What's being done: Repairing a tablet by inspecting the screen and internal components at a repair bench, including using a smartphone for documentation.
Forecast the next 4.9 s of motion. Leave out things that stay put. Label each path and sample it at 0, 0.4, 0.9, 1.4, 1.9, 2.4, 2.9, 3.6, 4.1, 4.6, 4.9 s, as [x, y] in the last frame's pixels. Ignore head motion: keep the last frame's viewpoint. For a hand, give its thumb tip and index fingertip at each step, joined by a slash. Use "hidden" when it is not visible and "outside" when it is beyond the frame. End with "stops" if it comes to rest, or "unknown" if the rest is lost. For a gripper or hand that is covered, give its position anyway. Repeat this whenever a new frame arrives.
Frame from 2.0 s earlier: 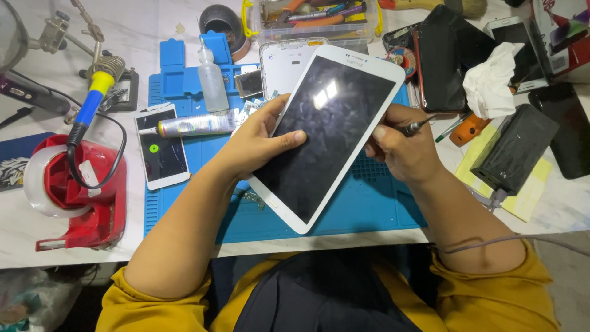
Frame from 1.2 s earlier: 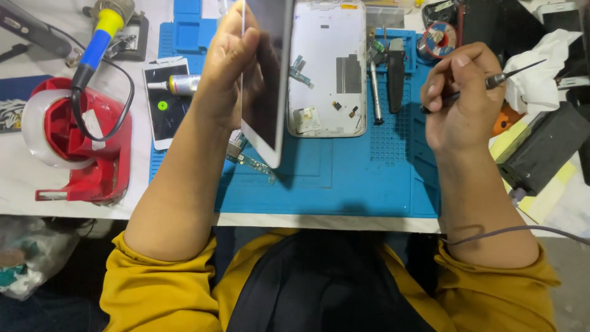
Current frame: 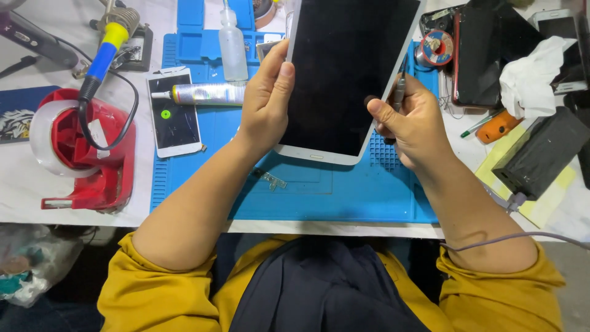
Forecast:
white tablet screen assembly: [347, 66] [352, 77] [338, 97] [335, 113] [302, 84] [343, 132] [340, 127] [345, 129] stops
precision screwdriver: [399, 94] [406, 84] [400, 79] [433, 85] stops
smartphone in reddish-brown case: [478, 54] [478, 54] [478, 54] [478, 54] [495, 52] [530, 34] [563, 3] [519, 24] [474, 36] outside outside
tablet circuit board: [266, 177] [266, 177] [266, 177] [266, 177] [266, 177] [266, 177] [266, 177] [296, 89] [288, 94] [283, 86] [273, 72]
left hand: [289, 68]/[301, 39] [302, 76]/[313, 45] [306, 71]/[318, 69] [314, 85]/[319, 85] [286, 60]/[297, 77] [326, 95]/[339, 88] [321, 98]/[320, 80] [294, 101]/[288, 67] [282, 100]/[282, 63] [272, 94]/[275, 70] [272, 66]/[276, 49]
right hand: [368, 101]/[386, 99] [385, 83]/[390, 86] [402, 70]/[386, 78] [447, 57]/[471, 26] [475, 62]/[508, 51] [528, 35]/[565, 10] [519, 38]/outside [472, 56]/outside [462, 66]/[535, 10] outside [586, 30]/[565, 9]

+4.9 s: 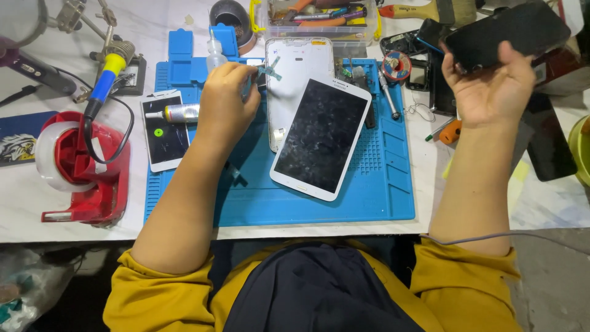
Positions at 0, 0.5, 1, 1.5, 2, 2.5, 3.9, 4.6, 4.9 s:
smartphone in reddish-brown case: [507, 38] [460, 39] [434, 42] [431, 46] [451, 44] [446, 46] [455, 41] [446, 42] [439, 42]
tablet circuit board: [251, 88] [274, 99] [287, 110] [288, 110] [289, 110] [288, 112] [264, 94] [269, 96] [274, 95]
left hand: [253, 85]/[256, 72] [275, 89]/[274, 71] [285, 107]/[289, 88] [287, 104]/[290, 89] [288, 104]/[291, 90] [286, 104]/[290, 90] [259, 98]/[264, 83] [267, 103]/[269, 90] [271, 105]/[271, 89]
right hand: [501, 48]/[488, 32] [450, 50]/[517, 13] [398, 87]/[470, 23] [425, 77]/[454, 31] [430, 66]/[461, 31] [432, 66]/[459, 29] [465, 65]/[462, 31] [458, 64]/[461, 28] [445, 66]/[458, 27]

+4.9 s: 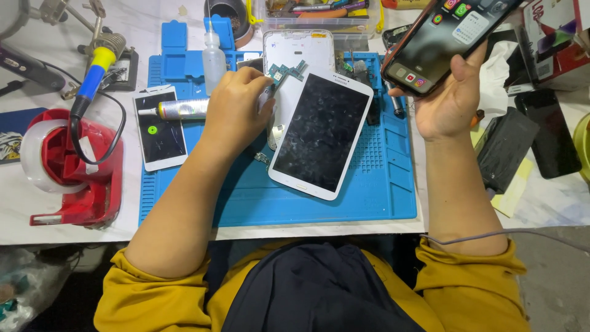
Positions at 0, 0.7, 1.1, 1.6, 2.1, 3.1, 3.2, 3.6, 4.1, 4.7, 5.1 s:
smartphone in reddish-brown case: [447, 35] [442, 50] [417, 40] [371, 69] [341, 91] stops
tablet circuit board: [273, 90] [279, 82] [278, 83] [231, 123] stops
left hand: [270, 101]/[270, 85] [283, 102]/[284, 87] [288, 103]/[291, 85] [319, 129]/[318, 88] [309, 133]/[305, 83] [310, 119]/[308, 80] stops
right hand: [453, 60]/[467, 19] [459, 48]/[431, 49] [478, 59]/[416, 20] [364, 120]/[389, 52] [357, 107]/[348, 71] [378, 98]/[337, 74] [376, 100]/[335, 74] [378, 98]/[334, 73] [378, 101]/[333, 77] [378, 100]/[335, 73] [378, 100]/[337, 72]

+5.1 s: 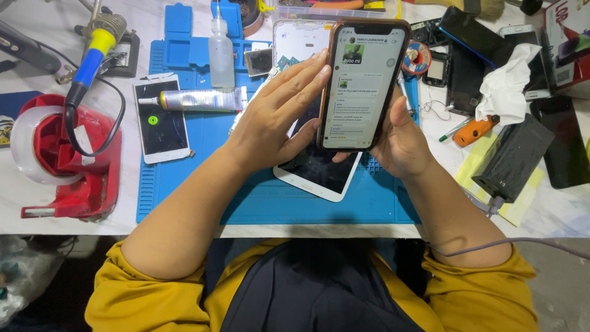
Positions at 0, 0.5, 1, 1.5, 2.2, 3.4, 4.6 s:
right hand: [402, 101]/[356, 67] [402, 102]/[352, 70] [400, 100]/[348, 71] [400, 101]/[350, 72] [360, 134]/[371, 70] stops

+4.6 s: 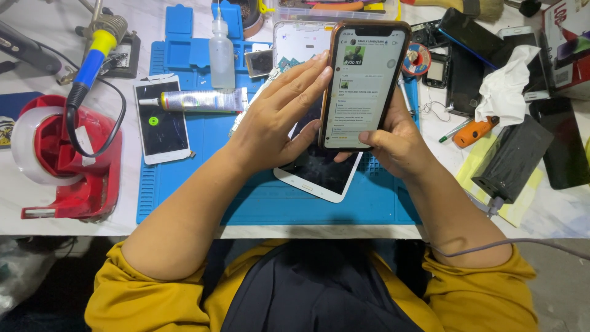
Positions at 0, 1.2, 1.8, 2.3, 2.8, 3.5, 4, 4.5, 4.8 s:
smartphone in reddish-brown case: [363, 86] [364, 86] [363, 86] [364, 86] [364, 85] [364, 87] [363, 85] [362, 85] [353, 93]
left hand: [323, 118]/[329, 75] [320, 117]/[327, 76] [319, 116]/[327, 76] [319, 117]/[328, 77] [321, 116]/[330, 75] [321, 116]/[329, 76] [322, 117]/[330, 74] [322, 115]/[327, 74] [318, 110]/[318, 68]

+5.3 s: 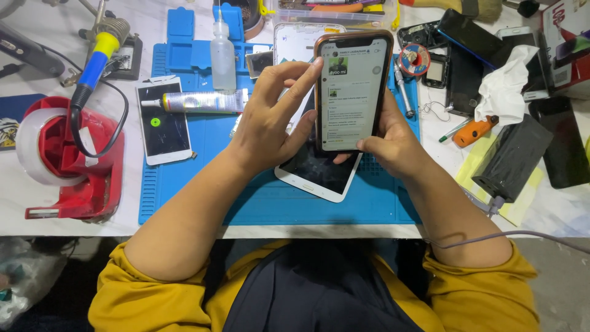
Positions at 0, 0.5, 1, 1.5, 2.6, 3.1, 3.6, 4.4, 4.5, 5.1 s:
smartphone in reddish-brown case: [352, 92] [364, 84] [364, 84] [371, 80] [370, 81] [370, 81] [353, 91] [364, 83] [362, 85] [361, 89]
left hand: [314, 107]/[316, 66] [323, 117]/[328, 76] [322, 116]/[331, 79] [323, 120]/[335, 82] [323, 119]/[335, 84] [324, 120]/[335, 84] [318, 113]/[336, 90] [323, 117]/[313, 57] [324, 119]/[327, 66] [326, 117]/[329, 67]
right hand: [355, 142]/[364, 75] [363, 136]/[374, 66] [363, 136]/[373, 64] [368, 132]/[380, 65] [373, 111]/[378, 68] [368, 122]/[378, 68] [353, 135]/[365, 81] [344, 148]/[371, 68] [345, 150]/[368, 71] [347, 153]/[362, 86]

